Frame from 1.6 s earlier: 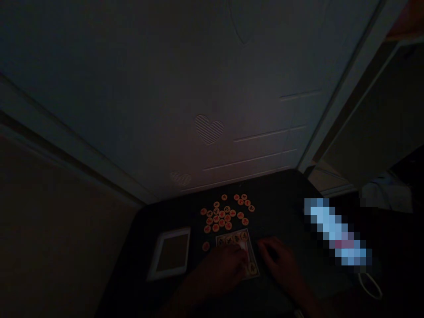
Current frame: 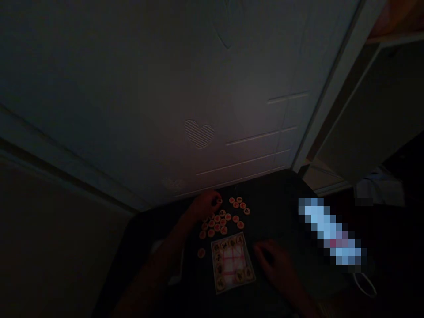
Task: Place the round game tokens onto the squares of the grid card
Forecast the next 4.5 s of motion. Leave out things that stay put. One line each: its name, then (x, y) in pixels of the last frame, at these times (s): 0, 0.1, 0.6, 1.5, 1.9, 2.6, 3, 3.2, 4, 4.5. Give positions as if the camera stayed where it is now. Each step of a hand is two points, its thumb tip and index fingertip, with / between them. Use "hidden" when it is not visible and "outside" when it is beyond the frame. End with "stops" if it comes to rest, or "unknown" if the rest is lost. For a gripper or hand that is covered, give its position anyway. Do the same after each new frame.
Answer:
round orange game token: (219, 201) (219, 200) (222, 211) (217, 253) (222, 257) hidden hidden hidden hidden hidden
left hand: (220, 204)/(222, 201) (220, 204)/(222, 201) (223, 214)/(224, 210) (218, 262)/(214, 260) (221, 263)/(226, 260) (233, 271)/(239, 269) (236, 287)/(240, 272) (235, 306)/(238, 270) (231, 290)/(238, 276) (230, 300)/(235, 282)

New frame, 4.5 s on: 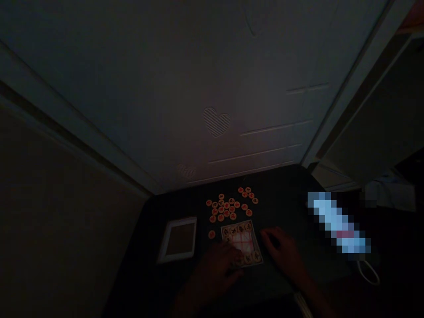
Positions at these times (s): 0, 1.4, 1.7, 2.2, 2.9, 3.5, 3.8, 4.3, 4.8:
round orange game token: (221, 196) (221, 196) (221, 196) (221, 196) (221, 196) (222, 193) (221, 196) (222, 194) (240, 202)
left hand: (238, 274)/(243, 260) (218, 257)/(223, 251) stops
right hand: (264, 235)/(260, 234) (260, 241)/(257, 240) (260, 243)/(257, 241) (253, 206)/(251, 203) (248, 194)/(245, 193) (222, 194)/(221, 193) (222, 199)/(219, 199) (225, 200)/(220, 199) (240, 208)/(238, 204)

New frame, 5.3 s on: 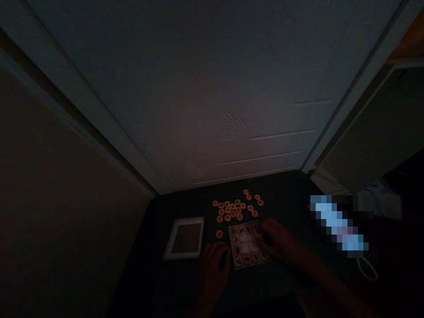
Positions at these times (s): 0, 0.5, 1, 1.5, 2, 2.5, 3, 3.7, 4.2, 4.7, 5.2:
round orange game token: hidden hidden hidden (274, 227) (274, 226) (267, 232) (267, 230) (269, 230) (260, 234) (273, 226) (274, 225)
left hand: (227, 254)/(231, 252) (227, 253)/(231, 251) (227, 253)/(231, 251) (224, 252)/(226, 249) (251, 241)/(255, 236) (251, 239)/(256, 237) (255, 241)/(257, 238) (255, 242)/(258, 237) (240, 248)/(242, 246) (259, 237)/(259, 236) (258, 239)/(259, 237)
right hand: (261, 240)/(257, 236) (260, 241)/(254, 237) (263, 235)/(257, 230) (277, 233)/(274, 228) (277, 233)/(273, 228) (270, 239)/(266, 234) (271, 237)/(268, 231) (272, 236)/(270, 231) (265, 241)/(260, 235) (276, 233)/(273, 226) (277, 232)/(274, 226)

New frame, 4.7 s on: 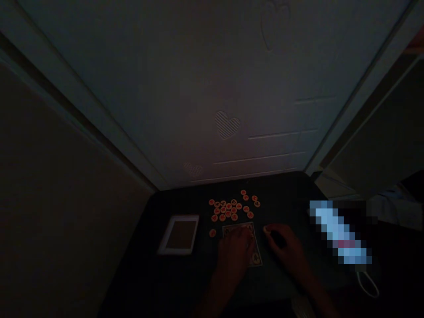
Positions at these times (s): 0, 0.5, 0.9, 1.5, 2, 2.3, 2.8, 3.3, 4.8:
round orange game token: (266, 230) (267, 229) (267, 229) (267, 229) (268, 229) (267, 229) (252, 242) stops
right hand: (269, 237)/(267, 230) (270, 236)/(268, 230) (270, 236)/(268, 229) (270, 236)/(268, 230) (270, 236)/(267, 229) (270, 236)/(267, 229) (257, 252)/(251, 237) (256, 252)/(251, 239) (264, 248)/(259, 237)

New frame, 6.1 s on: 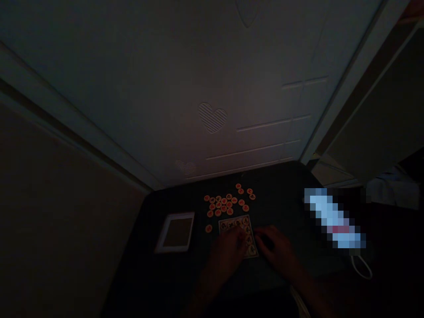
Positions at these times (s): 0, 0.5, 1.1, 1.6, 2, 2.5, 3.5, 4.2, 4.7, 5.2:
left hand: (244, 242)/(247, 239) (245, 242)/(249, 240) (242, 235)/(246, 234) (244, 236)/(247, 235) (242, 237)/(246, 233) (237, 233)/(238, 228) (226, 234)/(224, 232) (226, 238)/(224, 235) (234, 250)/(239, 249) (235, 250)/(238, 240)
right hand: (259, 239)/(253, 232) (258, 240)/(253, 233) (257, 242)/(253, 233) (258, 243)/(253, 233) (258, 242)/(253, 232) (258, 241)/(253, 232) (252, 248)/(244, 237) (252, 249)/(245, 241) (250, 258)/(243, 248) (250, 245)/(241, 234)

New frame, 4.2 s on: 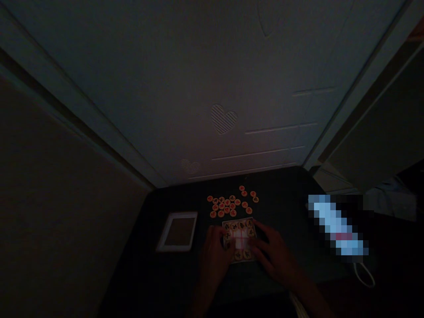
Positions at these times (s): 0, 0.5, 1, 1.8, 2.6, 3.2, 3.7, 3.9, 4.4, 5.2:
round orange game token: (216, 201) (216, 201) (216, 201) (216, 201) (216, 201) (216, 200) (216, 200) (217, 198) (238, 229) (237, 229)
left hand: (230, 239)/(227, 236) (238, 252)/(243, 250) (239, 252)/(242, 242) (236, 249)/(239, 242) (219, 248)/(222, 249) (213, 203)/(217, 202) (215, 203)/(217, 202) (217, 206)/(219, 203) (236, 240)/(237, 237) (235, 239)/(236, 233)
right hand: (256, 251)/(249, 243) (254, 260)/(246, 250) (254, 247)/(245, 236) (258, 238)/(251, 234) (260, 227)/(255, 226) (269, 219)/(264, 217) stops

